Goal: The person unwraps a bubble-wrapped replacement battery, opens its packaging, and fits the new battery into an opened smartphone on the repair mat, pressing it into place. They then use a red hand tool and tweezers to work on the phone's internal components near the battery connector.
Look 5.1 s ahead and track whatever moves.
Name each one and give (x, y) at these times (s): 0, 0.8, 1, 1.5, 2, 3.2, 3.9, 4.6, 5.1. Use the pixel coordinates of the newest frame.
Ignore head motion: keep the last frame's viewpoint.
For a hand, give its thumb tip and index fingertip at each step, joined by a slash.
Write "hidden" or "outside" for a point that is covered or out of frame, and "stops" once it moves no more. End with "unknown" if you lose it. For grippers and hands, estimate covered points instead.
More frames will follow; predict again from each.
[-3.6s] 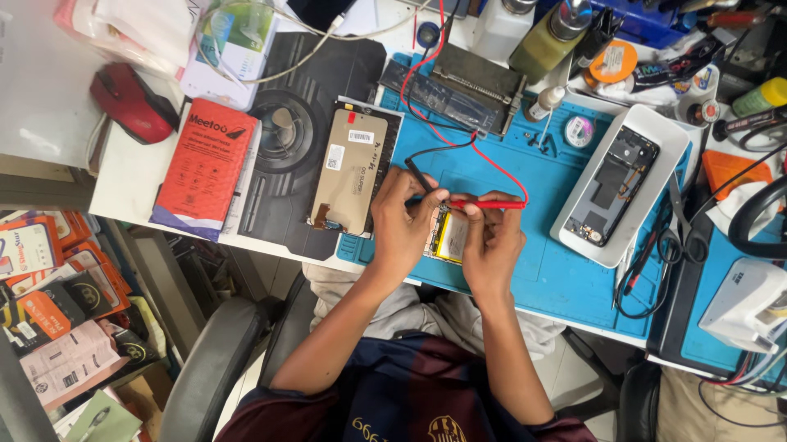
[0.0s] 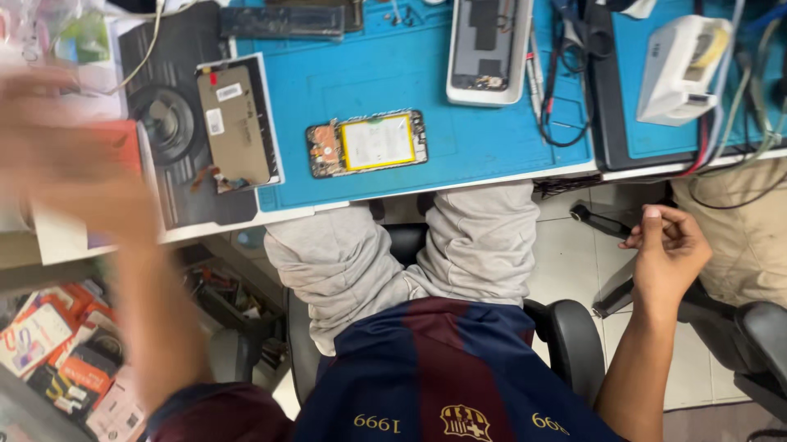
opened smartphone with yellow-edged battery: (368, 142) (366, 142) (366, 141) (400, 167) (439, 200) (437, 213) (431, 212) (446, 236) (439, 235)
left hand: (169, 97)/(11, 37) (335, 182)/(288, 63) (335, 178)/(279, 44) (415, 157)/(420, 128) (461, 190)/(459, 168) (471, 198)/(462, 181) (466, 192)/(463, 181) (482, 223)/(476, 206) (475, 220)/(469, 204)
right hand: (651, 210)/(649, 211) (391, 136)/(372, 95) (394, 138)/(376, 106) (427, 212)/(428, 183) (487, 192)/(486, 180) (489, 201)/(490, 199) (504, 215)/(503, 208) (561, 193)/(578, 177) (563, 177)/(560, 181)

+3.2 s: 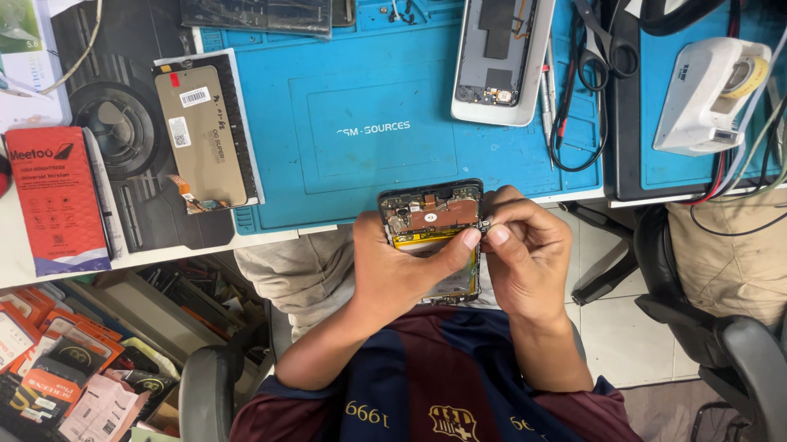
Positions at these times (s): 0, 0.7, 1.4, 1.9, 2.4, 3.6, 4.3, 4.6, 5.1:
opened smartphone with yellow-edged battery: (433, 241) (435, 234) (464, 272) (457, 266) (465, 265) (461, 262) (455, 259) (449, 258) (448, 248)
red and black alligator clip leads: hidden hidden (555, 189) (548, 190) (568, 215) (573, 222) (563, 215) (559, 212) (553, 207)
left hand: (474, 235)/(464, 214) (465, 222)/(463, 207) (481, 251)/(474, 230) (473, 245)/(467, 226) (483, 248)/(479, 225) (482, 247)/(478, 225) (479, 243)/(473, 223) (470, 241)/(465, 225) (469, 231)/(465, 213)
right hand: (491, 233)/(491, 230) (502, 236)/(501, 228) (554, 195)/(572, 178) (557, 178)/(554, 181) (569, 191)/(568, 195) (565, 200)/(561, 207) (561, 213)/(558, 211) (545, 199)/(560, 185) (544, 197)/(545, 194)

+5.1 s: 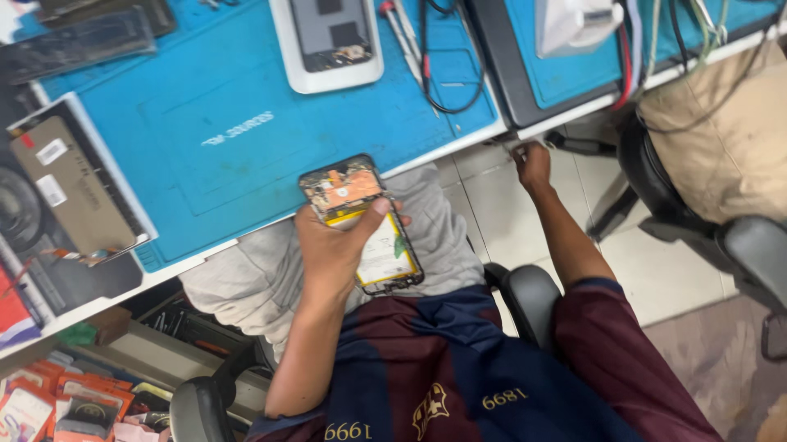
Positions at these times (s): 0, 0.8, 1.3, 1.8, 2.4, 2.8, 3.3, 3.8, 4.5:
opened smartphone with yellow-edged battery: (363, 226) (351, 232) (298, 230) (265, 186) (292, 173) (263, 175) (263, 175) (263, 175) (270, 168)
red and black alligator clip leads: (516, 147) (454, 196) (386, 178) (385, 169) (389, 161) (377, 176) (399, 199) (361, 214) (345, 162)
left hand: (385, 202)/(377, 184) (385, 216)/(379, 199) (330, 214)/(318, 197) (290, 159)/(260, 135) (307, 152)/(238, 117) (367, 199)/(350, 173) (389, 208)/(391, 196) (345, 222)/(343, 212) (321, 204)/(242, 166)
right hand: (505, 139)/(504, 136) (471, 194)/(480, 185) (393, 188)/(408, 168) (391, 174)/(403, 156) (393, 170)/(394, 150) (392, 183)/(391, 171) (436, 206)/(446, 182) (383, 187)/(375, 180) (339, 127)/(338, 106)

